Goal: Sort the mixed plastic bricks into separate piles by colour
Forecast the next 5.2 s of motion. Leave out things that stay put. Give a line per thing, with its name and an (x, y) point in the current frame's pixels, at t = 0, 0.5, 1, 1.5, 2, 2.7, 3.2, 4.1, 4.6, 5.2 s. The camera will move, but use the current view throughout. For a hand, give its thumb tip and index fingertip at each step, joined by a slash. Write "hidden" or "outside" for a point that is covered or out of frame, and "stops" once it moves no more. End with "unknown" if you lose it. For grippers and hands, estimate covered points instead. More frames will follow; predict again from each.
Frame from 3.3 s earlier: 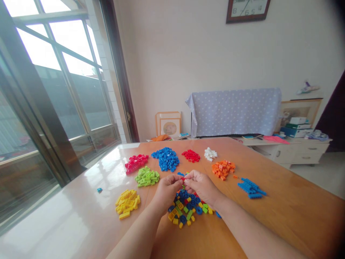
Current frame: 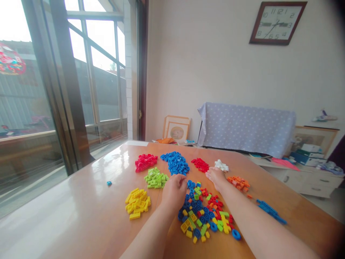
pile of mixed-colour bricks: (204, 212) (204, 212) (204, 212) (204, 212) (204, 212) (204, 212) (204, 212) (219, 210) (225, 207) (220, 202)
left hand: (185, 181)/(187, 181) (186, 184)/(188, 183) (188, 191)/(191, 189) (193, 191)/(196, 188) (195, 191)/(194, 188) (158, 177)/(160, 173) (167, 175)/(169, 170) (223, 235)/(212, 193) (204, 193)/(203, 185) (187, 176)/(188, 180)
right hand: (207, 170)/(209, 169) (211, 189)/(208, 188) (198, 197)/(197, 196) (200, 192)/(197, 188) (197, 192)/(194, 182) (201, 190)/(198, 184) (214, 185)/(211, 182) (214, 185)/(212, 186) (215, 186)/(214, 190) (198, 240)/(194, 230)

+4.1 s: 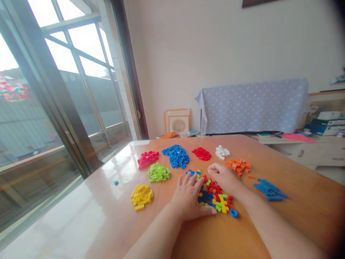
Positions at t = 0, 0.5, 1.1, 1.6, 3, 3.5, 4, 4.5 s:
small yellow brick: hidden hidden hidden hidden (187, 176) (191, 178) (180, 171) hidden
pile of mixed-colour bricks: (209, 194) (211, 191) (199, 188) stops
left hand: (217, 215)/(207, 179) (198, 181)/(198, 173) (181, 167)/(183, 170) (180, 170)/(182, 175) (187, 178)/(186, 176) (195, 181)/(192, 179) (178, 174)/(177, 172) (142, 191)/(140, 188)
right hand: (210, 171)/(209, 173) (210, 173)/(210, 176) (192, 222)/(190, 214) (193, 198)/(191, 199) (197, 186)/(193, 186) (196, 181)/(191, 179) (199, 183)/(194, 182) (200, 182)/(195, 184)

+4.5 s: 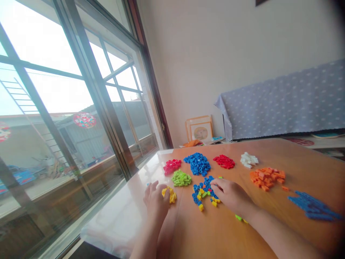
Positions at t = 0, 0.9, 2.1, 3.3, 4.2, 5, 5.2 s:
pile of mixed-colour bricks: (208, 192) (208, 192) (223, 187) (207, 186) stops
left hand: (167, 191)/(166, 188) (171, 195)/(172, 192) (224, 197)/(214, 181) (197, 187)/(202, 186) (206, 189)/(209, 189) (182, 173)/(182, 170) (181, 174)/(180, 169)
right hand: (215, 187)/(212, 189) (214, 186)/(212, 191) (220, 178)/(218, 183) (228, 193)/(223, 193) (225, 191)/(226, 194) (216, 187)/(214, 189) (216, 186)/(214, 188)

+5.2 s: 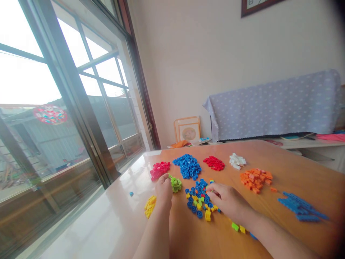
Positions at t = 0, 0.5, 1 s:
left hand: (170, 179)/(170, 174) (169, 179)/(168, 174) (185, 185)/(186, 182)

